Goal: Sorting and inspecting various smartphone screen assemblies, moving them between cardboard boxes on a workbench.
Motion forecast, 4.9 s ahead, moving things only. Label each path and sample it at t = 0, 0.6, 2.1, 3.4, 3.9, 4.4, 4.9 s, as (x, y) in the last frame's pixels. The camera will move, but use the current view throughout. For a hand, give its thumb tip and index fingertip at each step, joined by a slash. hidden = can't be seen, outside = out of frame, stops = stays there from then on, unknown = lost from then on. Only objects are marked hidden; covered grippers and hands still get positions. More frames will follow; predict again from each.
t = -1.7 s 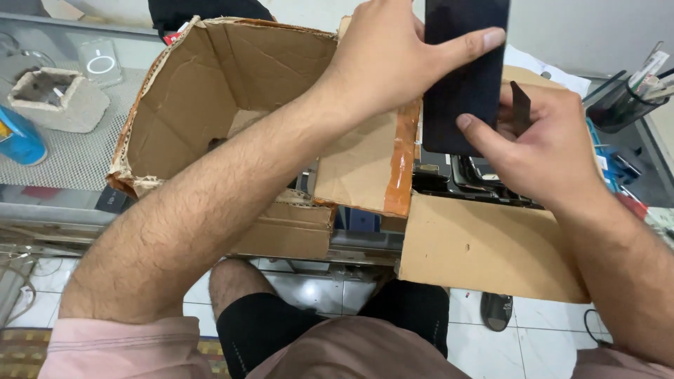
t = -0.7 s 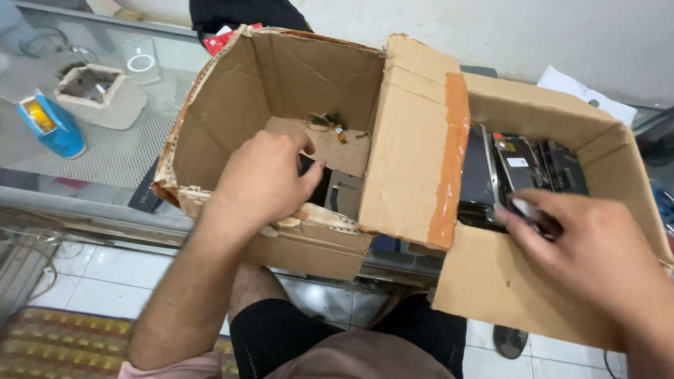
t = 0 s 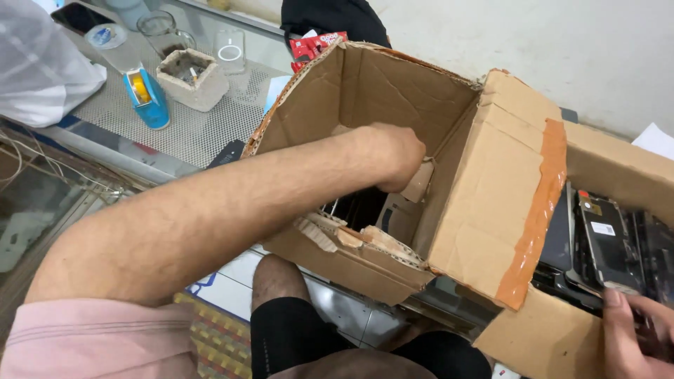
black phone screen with gray back and orange flex cable: hidden hidden (621, 132) (659, 118) (669, 132) (653, 135) (630, 142)
thin flat metal pry tool: (628, 295) (621, 286) outside outside outside outside (652, 263)
left hand: (389, 175)/(396, 171) (373, 196)/(394, 176) (650, 70)/(636, 64) (603, 118)/(661, 84) (628, 119)/(656, 98) (617, 118)/(638, 97) outside
right hand: (613, 292)/(612, 301) (607, 289)/(607, 292) (631, 172)/(639, 168) (654, 152)/(661, 134) (671, 182)/(655, 165) (662, 179)/(659, 187) (565, 237)/(630, 192)

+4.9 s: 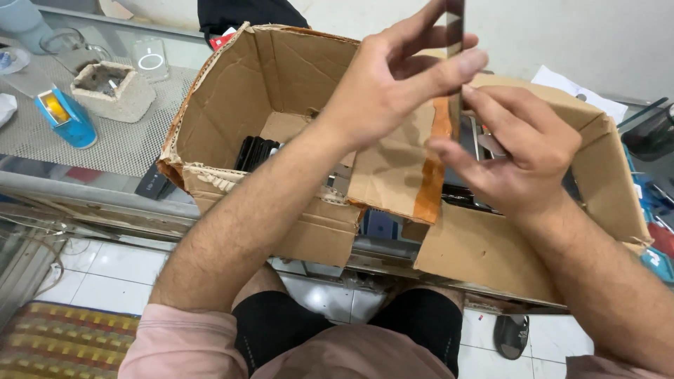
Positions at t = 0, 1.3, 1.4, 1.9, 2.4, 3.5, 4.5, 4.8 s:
black phone screen with gray back and orange flex cable: (455, 53) (429, 58) (428, 60) (443, 67) (523, 121) (503, 170) stops
thin flat metal pry tool: (493, 145) (492, 131) (508, 118) (521, 100) (599, 117) hidden hidden hidden
left hand: (473, 63)/(475, 17) (412, 27)/(466, 12) (410, 26)/(460, 37) (465, 51)/(466, 24) (421, 137)/(407, 92) (320, 156)/(312, 133) (310, 170)/(324, 157) (304, 174)/(325, 158)
right hand: (432, 142)/(468, 94) (459, 116)/(453, 116) (460, 110)/(460, 126) (457, 104)/(465, 90) (549, 141)/(560, 140) (523, 207)/(527, 198) (530, 213)/(536, 200) (525, 208)/(531, 197)

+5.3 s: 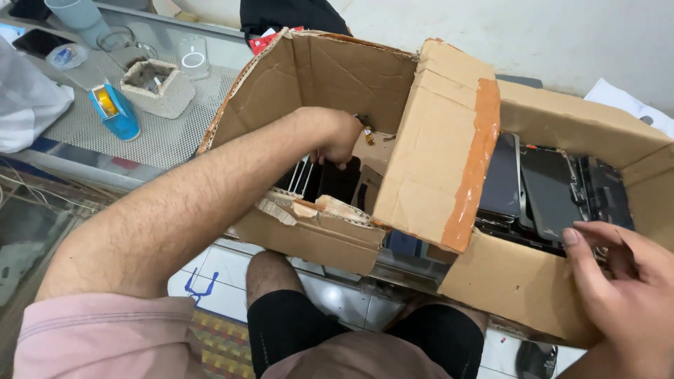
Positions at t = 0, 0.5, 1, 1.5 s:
glossy black phone screen assembly: (339, 183) (326, 148) (430, 70) (547, 87)
thin flat metal pry tool: hidden (627, 255) outside (603, 154)
left hand: (342, 170)/(335, 157) (324, 118)/(316, 119) (401, 32)/(376, 54) (598, 16)/(529, 32)
right hand: (576, 231)/(578, 228) (575, 229)/(578, 225) (612, 225)/outside (524, 166)/(595, 149)

